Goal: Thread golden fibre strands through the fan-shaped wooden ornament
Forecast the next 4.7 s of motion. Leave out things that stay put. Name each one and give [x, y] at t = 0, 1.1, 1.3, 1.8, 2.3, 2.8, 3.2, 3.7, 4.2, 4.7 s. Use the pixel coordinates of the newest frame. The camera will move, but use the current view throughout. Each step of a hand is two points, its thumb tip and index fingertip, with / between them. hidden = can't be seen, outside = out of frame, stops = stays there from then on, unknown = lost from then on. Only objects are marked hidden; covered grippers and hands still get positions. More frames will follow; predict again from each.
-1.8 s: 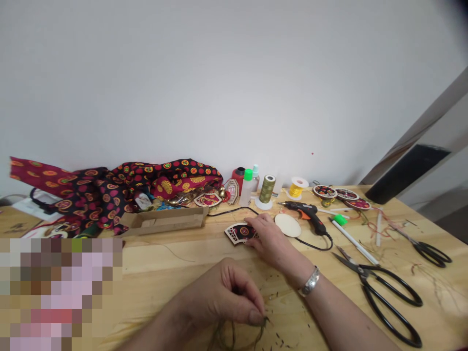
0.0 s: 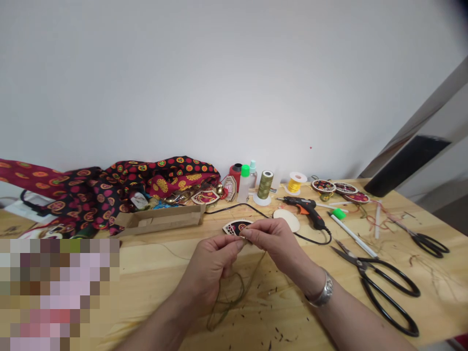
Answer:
bundle of golden-olive fibre strands: [237, 285] [238, 283] [237, 284] [239, 285] [240, 284] [242, 278] [256, 267] [265, 228] [254, 267] [248, 261]
left hand: [245, 240]/[246, 245] [241, 238]/[243, 244] [242, 239]/[243, 246] [243, 240]/[246, 245] [244, 243]/[245, 250] [248, 250]/[257, 250] [237, 242]/[242, 240] [211, 233]/[217, 232] [238, 236]/[248, 228] [241, 232]/[243, 238]
right hand: [243, 233]/[241, 238] [242, 237]/[242, 241] [242, 238]/[244, 241] [247, 233]/[249, 237] [247, 233]/[248, 236] [248, 230]/[251, 235] [259, 216]/[264, 224] [271, 206]/[275, 211] [237, 242]/[243, 250] [237, 229]/[240, 233]

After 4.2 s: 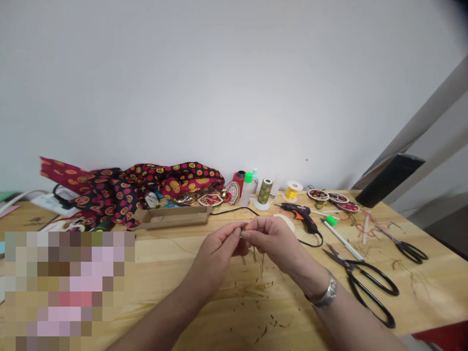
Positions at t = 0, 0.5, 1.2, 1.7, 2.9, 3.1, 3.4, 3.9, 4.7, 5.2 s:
bundle of golden-olive fibre strands: [255, 253] [250, 252] [250, 253] [247, 252] [240, 248] [237, 255] [237, 254] [241, 249] [241, 250] [245, 248]
left hand: [243, 228]/[251, 224] [245, 227]/[246, 233] [244, 234]/[242, 239] [243, 233]/[241, 239] [236, 226]/[232, 233] [240, 228]/[236, 237] [241, 231]/[238, 239] stops
right hand: [242, 233]/[247, 240] [241, 225]/[244, 229] [241, 230]/[247, 232] [241, 230]/[245, 234] [225, 306]/[230, 304] [253, 219]/[246, 223] [248, 219]/[236, 225] [242, 230]/[242, 233] [244, 231]/[247, 236] [246, 227]/[250, 233]

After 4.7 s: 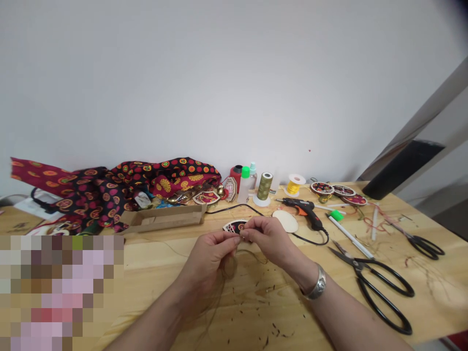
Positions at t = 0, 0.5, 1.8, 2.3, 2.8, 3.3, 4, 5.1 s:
bundle of golden-olive fibre strands: [238, 254] [242, 252] [252, 253] [253, 253] [264, 248] [267, 258] [260, 273] [252, 276]
left hand: [242, 238]/[240, 246] [241, 235]/[238, 243] [241, 249]/[252, 241] [241, 251]/[250, 240] [240, 253]/[250, 244] [219, 232]/[226, 242] [242, 239]/[247, 234] [241, 239]/[241, 245]
right hand: [242, 233]/[245, 238] [244, 228]/[248, 234] [246, 225]/[247, 233] [243, 226]/[246, 237] [259, 209]/[264, 217] [260, 210]/[266, 218] [242, 231]/[242, 238] [239, 234]/[244, 238]

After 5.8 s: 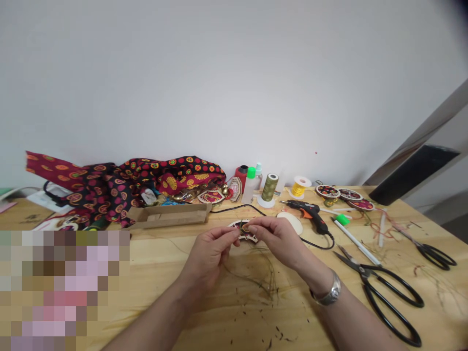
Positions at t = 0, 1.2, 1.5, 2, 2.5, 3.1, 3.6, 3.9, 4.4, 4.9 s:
bundle of golden-olive fibre strands: [249, 276] [251, 276] [251, 276] [250, 277] [252, 277] [254, 277] [255, 278] [260, 279] [266, 276] [270, 269]
left hand: [240, 232]/[240, 236] [243, 233]/[241, 240] [244, 235]/[244, 240] [245, 237]/[246, 243] [246, 237]/[248, 240] [246, 235]/[244, 242] [249, 245]/[247, 244] [247, 247]/[254, 243] [245, 254]/[257, 247] [240, 250]/[250, 240]
right hand: [250, 227]/[245, 235] [249, 225]/[245, 230] [248, 226]/[238, 232] [245, 234]/[248, 237] [247, 230]/[251, 234] [250, 227]/[254, 231] [250, 228]/[252, 233] [251, 226]/[253, 231] [251, 226]/[253, 233] [257, 219]/[261, 228]

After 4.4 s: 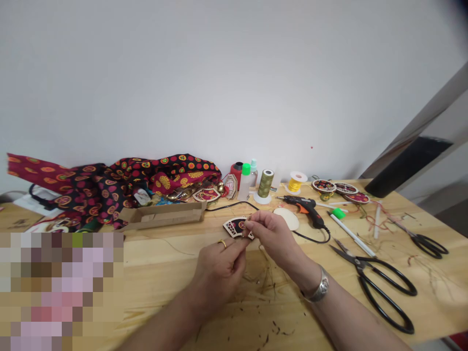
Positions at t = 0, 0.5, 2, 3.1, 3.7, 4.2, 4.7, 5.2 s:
bundle of golden-olive fibre strands: [262, 273] [266, 266] [249, 264] [245, 267] [243, 268] [239, 266] [231, 246] [235, 268]
left hand: [241, 251]/[252, 244] [235, 247]/[246, 238] [242, 237]/[246, 236] [242, 238]/[242, 242] [242, 236]/[240, 241] [235, 229]/[234, 234] [230, 225]/[231, 237] [235, 229]/[233, 237]
right hand: [246, 223]/[248, 231] [251, 216]/[256, 225] [244, 229]/[245, 235] [241, 233]/[244, 237] [239, 231]/[243, 236] [246, 229]/[249, 241] [230, 280]/[234, 286] [240, 228]/[241, 224]

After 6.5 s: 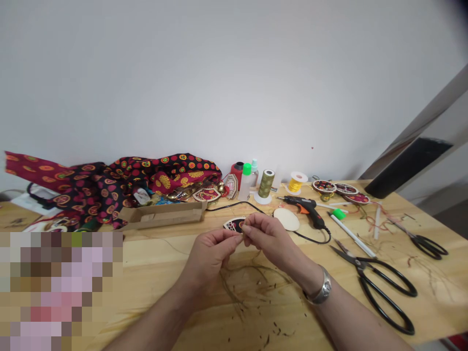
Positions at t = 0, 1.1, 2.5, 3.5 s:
bundle of golden-olive fibre strands: [237, 267] [236, 268] [244, 278] [239, 267]
right hand: [242, 227]/[246, 235] [237, 235]/[235, 234] [245, 228]/[249, 235] [240, 230]/[242, 236]

